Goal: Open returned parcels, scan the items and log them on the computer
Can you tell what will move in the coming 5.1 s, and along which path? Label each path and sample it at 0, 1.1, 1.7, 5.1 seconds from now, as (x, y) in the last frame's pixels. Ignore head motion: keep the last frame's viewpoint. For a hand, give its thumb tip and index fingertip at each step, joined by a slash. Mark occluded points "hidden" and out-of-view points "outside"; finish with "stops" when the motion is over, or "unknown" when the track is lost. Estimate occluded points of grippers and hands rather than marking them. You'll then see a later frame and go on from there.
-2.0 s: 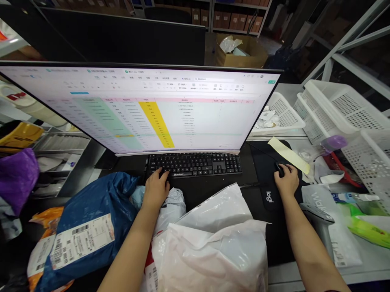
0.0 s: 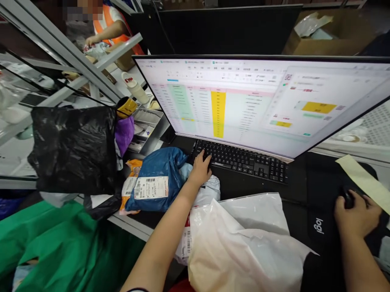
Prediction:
left hand: (209, 169)/(212, 155) (210, 167)/(215, 157) (210, 166)/(216, 158) (200, 176)/(201, 173)
right hand: (343, 198)/(354, 188) (337, 197)/(346, 190) (336, 197)/(349, 190) unknown

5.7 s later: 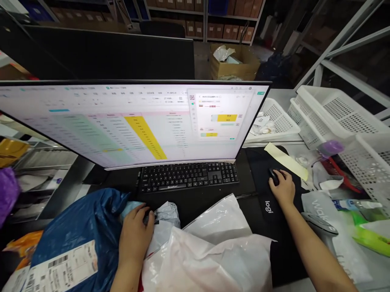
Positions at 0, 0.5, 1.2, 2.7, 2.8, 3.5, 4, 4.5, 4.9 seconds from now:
white and cream plastic parcel bags: (213, 251) (213, 251) (213, 251) (211, 263) (213, 264) (209, 287) outside (210, 286) (210, 286)
black computer mouse: (274, 178) (275, 178) (279, 180) (301, 210) (301, 210) (281, 184) (281, 180) (279, 178) (278, 178)
right hand: (271, 178)/(274, 171) (272, 178)/(273, 171) (272, 179)/(275, 171) (252, 271)/(242, 252) (256, 263)/(241, 246) (272, 183)/(275, 170) (274, 179)/(277, 169) stops

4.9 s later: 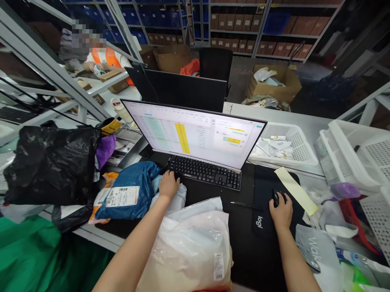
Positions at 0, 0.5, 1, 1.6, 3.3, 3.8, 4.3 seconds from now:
black computer mouse: (275, 199) (276, 199) (276, 199) (275, 202) hidden hidden (268, 204)

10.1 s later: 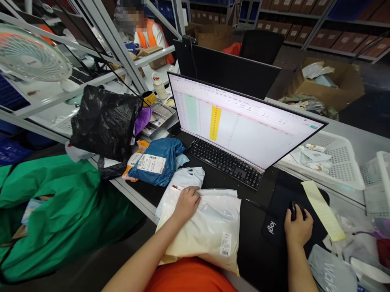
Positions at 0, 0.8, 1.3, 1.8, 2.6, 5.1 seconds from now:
right hand: (289, 210)/(297, 205) (289, 210)/(298, 205) (286, 211)/(298, 207) (283, 211)/(293, 205) (284, 212)/(291, 205) outside

